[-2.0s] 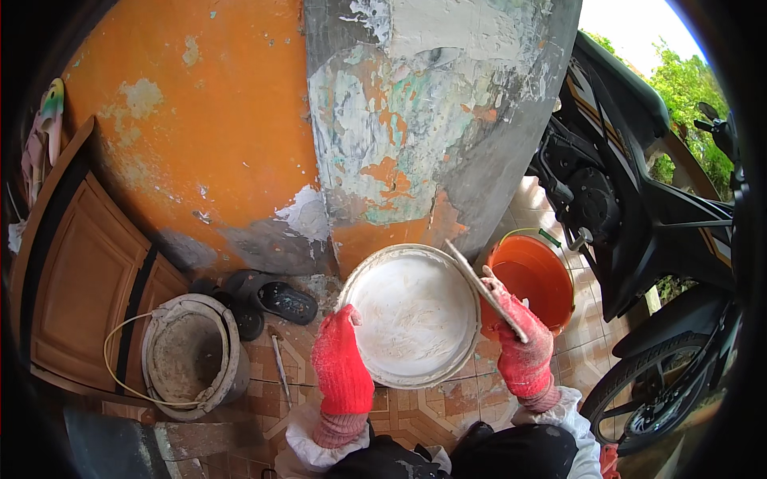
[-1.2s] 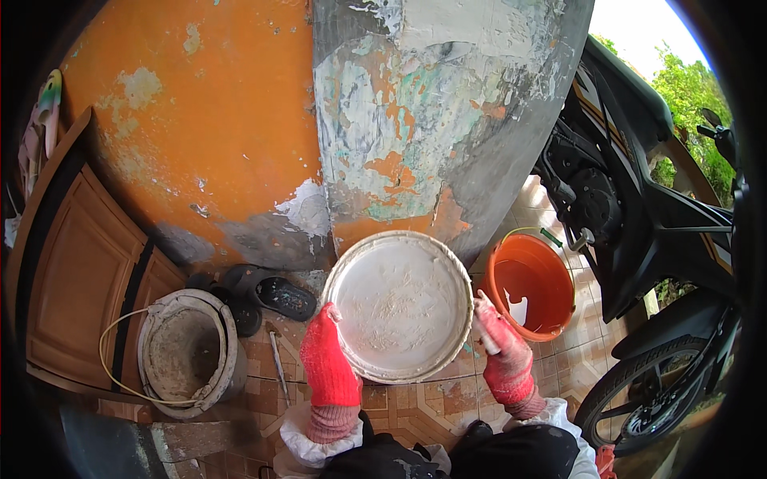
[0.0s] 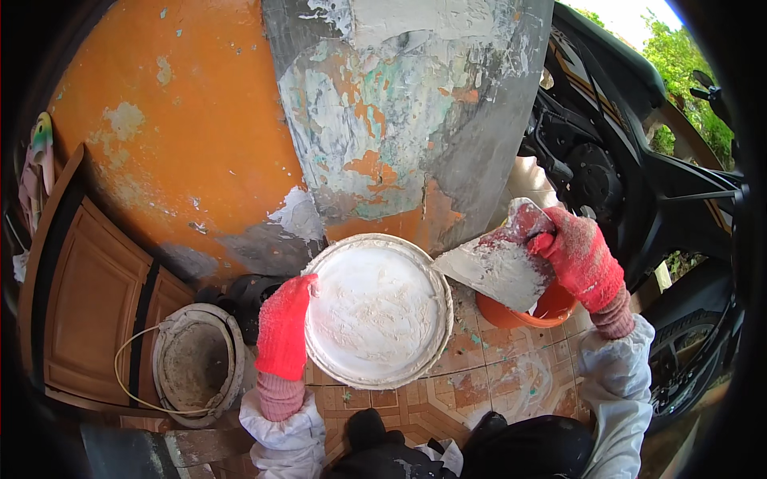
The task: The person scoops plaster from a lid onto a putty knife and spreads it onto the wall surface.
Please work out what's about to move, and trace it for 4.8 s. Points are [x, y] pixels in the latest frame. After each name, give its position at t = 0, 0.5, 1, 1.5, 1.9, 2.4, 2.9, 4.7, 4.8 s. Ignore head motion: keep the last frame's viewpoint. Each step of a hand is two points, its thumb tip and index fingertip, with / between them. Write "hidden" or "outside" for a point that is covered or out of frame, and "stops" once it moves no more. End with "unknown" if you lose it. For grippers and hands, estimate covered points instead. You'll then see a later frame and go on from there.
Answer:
white round bucket lid: [375, 311] [370, 303] [373, 296] [366, 287] [365, 293] [366, 290] [361, 276] [396, 289] [400, 290]
wide dark red putty knife: [503, 260] [509, 281] [496, 308] [492, 307] [496, 296] [479, 282] [502, 277] [468, 301] [469, 301]
left hand: [302, 291]/[312, 285] [314, 273]/[324, 252] [342, 246]/[342, 237] [322, 243]/[324, 239] [329, 260]/[334, 252] [334, 260]/[345, 259] [310, 243]/[312, 234] [378, 263]/[399, 242] [380, 269]/[398, 245]
right hand: [534, 240]/[534, 223] [527, 250]/[534, 240] [507, 277]/[515, 268] [511, 279]/[504, 286] [526, 263]/[513, 275] [510, 256]/[496, 265] [538, 244]/[530, 252] [486, 268]/[503, 270] [485, 272]/[502, 274]

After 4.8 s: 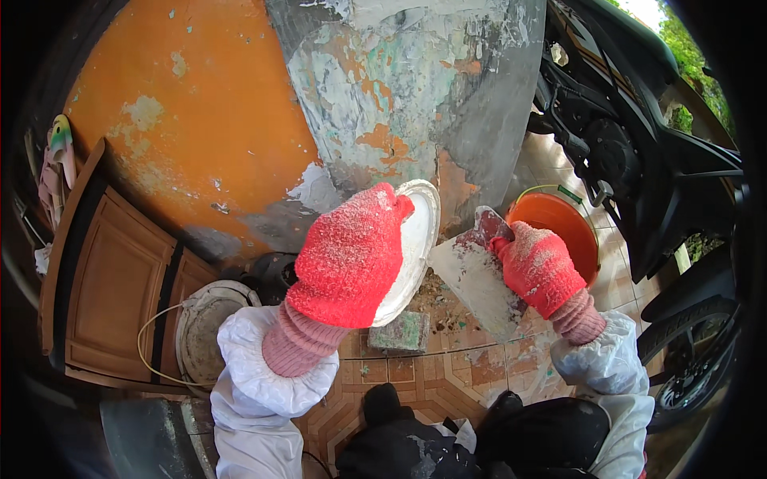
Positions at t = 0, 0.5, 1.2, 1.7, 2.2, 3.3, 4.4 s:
white round bucket lid: [407, 253] [421, 244] [421, 232] [406, 233] [417, 242] [422, 250] [423, 276]
wide dark red putty knife: [481, 271] [471, 271] [465, 290] [471, 302] [466, 280] [483, 258] [475, 273]
left hand: [387, 233]/[404, 209] [415, 225]/[405, 215] [409, 209]/[397, 206] [378, 219]/[371, 206] [370, 237]/[370, 224] [384, 256]/[381, 244] [400, 261]/[402, 256]
right hand: [496, 241]/[514, 244] [491, 251]/[506, 254] [488, 273]/[501, 275] [492, 279]/[496, 288] [496, 258]/[504, 261] [520, 237]/[517, 250] [514, 245]/[516, 253]

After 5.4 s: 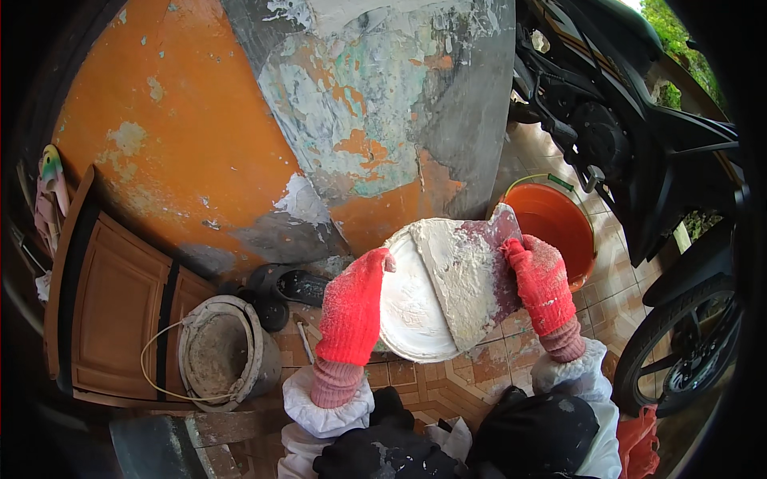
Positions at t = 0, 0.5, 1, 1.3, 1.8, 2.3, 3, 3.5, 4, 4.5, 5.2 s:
white round bucket lid: [419, 293] [415, 301] [415, 291] [412, 302] [412, 316] [410, 302] [400, 259] [402, 273] [406, 278] [410, 279] [403, 280]
wide dark red putty knife: [467, 274] [471, 287] [449, 323] [471, 291] [457, 302] [470, 303] [502, 225] [475, 9] [476, 37] [483, 5] [459, 42]
left hand: [382, 263]/[385, 262] [377, 258]/[387, 257] [393, 255]/[393, 258] [390, 260]/[390, 248] [402, 265]/[406, 258] [387, 258]/[394, 248] [342, 238]/[350, 245] [342, 253]/[354, 261] [349, 257]/[356, 265] [350, 258]/[358, 267] [338, 259]/[349, 265]
right hand: [508, 241]/[509, 254] [502, 251]/[509, 261] [479, 282]/[486, 285] [500, 259]/[507, 268] [483, 267]/[489, 274] [500, 272]/[504, 280] [541, 233]/[517, 205] [474, 73]/[458, 23] [446, 71]/[433, 42] [469, 53]/[440, 13] [445, 86]/[415, 51]

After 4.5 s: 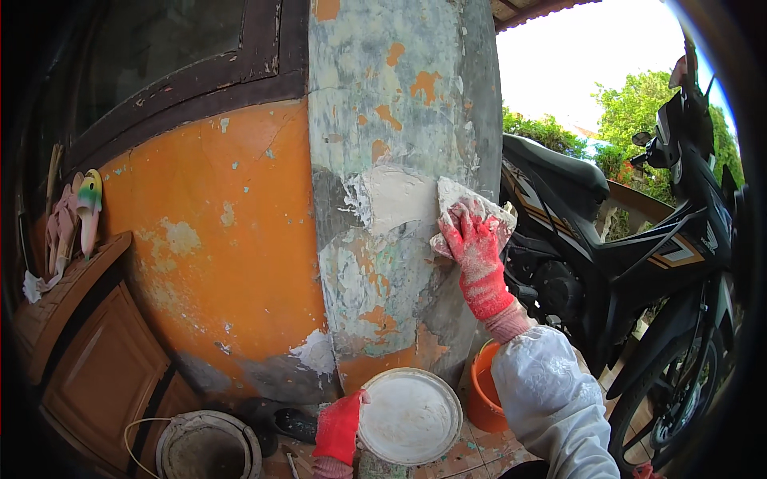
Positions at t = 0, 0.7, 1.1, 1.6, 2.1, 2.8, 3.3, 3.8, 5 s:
white round bucket lid: [409, 416] [402, 417] [404, 416] [401, 418] [390, 417] [383, 417] [389, 416] [387, 416] [375, 403]
wide dark red putty knife: [472, 213] [452, 241] [461, 227] [443, 239] [420, 241] [413, 238] [416, 254] [423, 246] [451, 270]
left hand: [362, 400]/[365, 407] [351, 400]/[357, 406] [356, 411]/[359, 402] [352, 407]/[354, 407] [337, 401]/[344, 408] [331, 405]/[336, 406] [337, 411]/[340, 405] [335, 407]/[338, 406] [320, 399]/[328, 404]
right hand: [458, 251]/[444, 220] [438, 275]/[421, 248] [442, 258]/[431, 235] [426, 274]/[417, 245] [410, 279]/[393, 250] [423, 274]/[394, 249] [420, 286]/[393, 269] [425, 277]/[401, 258] [477, 284]/[473, 275]

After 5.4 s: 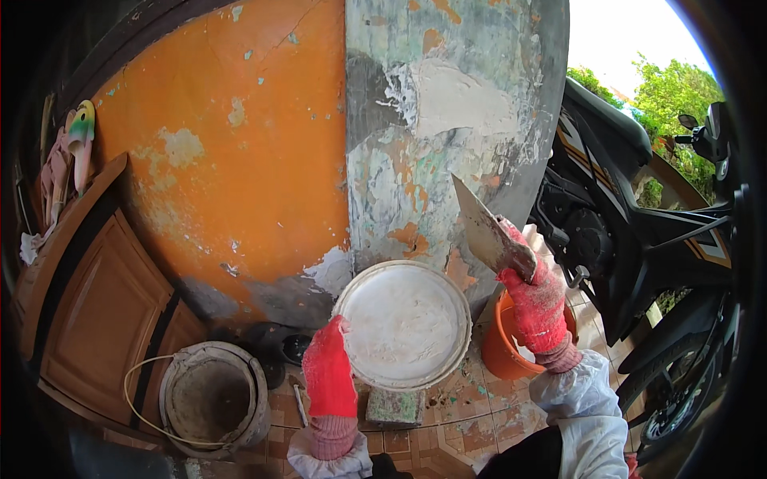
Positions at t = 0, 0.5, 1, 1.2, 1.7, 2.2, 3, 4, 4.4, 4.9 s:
white round bucket lid: [401, 326] [415, 330] [424, 334] [420, 339] [412, 345] [435, 359] [416, 373] [422, 381] [422, 382] [401, 361]
wide dark red putty knife: [489, 235] [482, 294] [491, 325] [487, 334] [489, 349] [499, 342] [493, 398] [497, 338] [495, 343] [488, 382]
left hand: [334, 325]/[345, 329] [350, 332]/[362, 333] [365, 338]/[374, 342] [364, 341]/[374, 346] [360, 346]/[365, 347] [381, 350]/[388, 356] [368, 363]/[378, 367] [383, 359]/[389, 365] [382, 356]/[385, 359] [361, 350]/[366, 351]
right hand: [507, 274]/[509, 236] [498, 336]/[495, 303] [495, 362]/[496, 329] [499, 371]/[491, 341] [496, 386]/[484, 358] [523, 311]/[508, 325] [499, 366]/[478, 390] [524, 333]/[522, 328] [516, 354]/[507, 338] [513, 386]/[506, 372]

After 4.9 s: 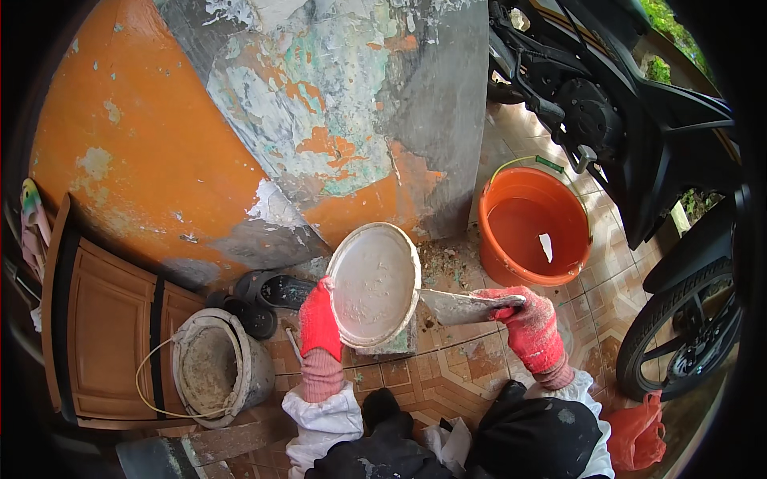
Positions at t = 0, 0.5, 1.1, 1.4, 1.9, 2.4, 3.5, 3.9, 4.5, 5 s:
white round bucket lid: [374, 285] [379, 288] [379, 285] [372, 284] [377, 281] [382, 285] [391, 283] [387, 283] [383, 284] [391, 291]
wide dark red putty knife: [467, 307] [464, 280] [468, 254] [475, 269] [460, 290] [484, 279] [457, 316] [451, 340] [472, 300] [464, 306]
left hand: [323, 282]/[334, 280] [323, 281]/[333, 277] [319, 282]/[323, 273] [311, 278]/[315, 273] [336, 279]/[328, 272] [342, 279]/[334, 275] [369, 286]/[352, 272] [362, 286]/[347, 273] [334, 283]/[329, 277] [343, 285]/[343, 280]
right hand: [503, 311]/[488, 295] [498, 282]/[495, 271] [507, 274]/[489, 250] [512, 290]/[494, 263] [495, 308]/[478, 288] [507, 265]/[514, 256] [475, 303]/[486, 295] [464, 319]/[473, 311] [496, 278]/[501, 275] [488, 283]/[493, 276]

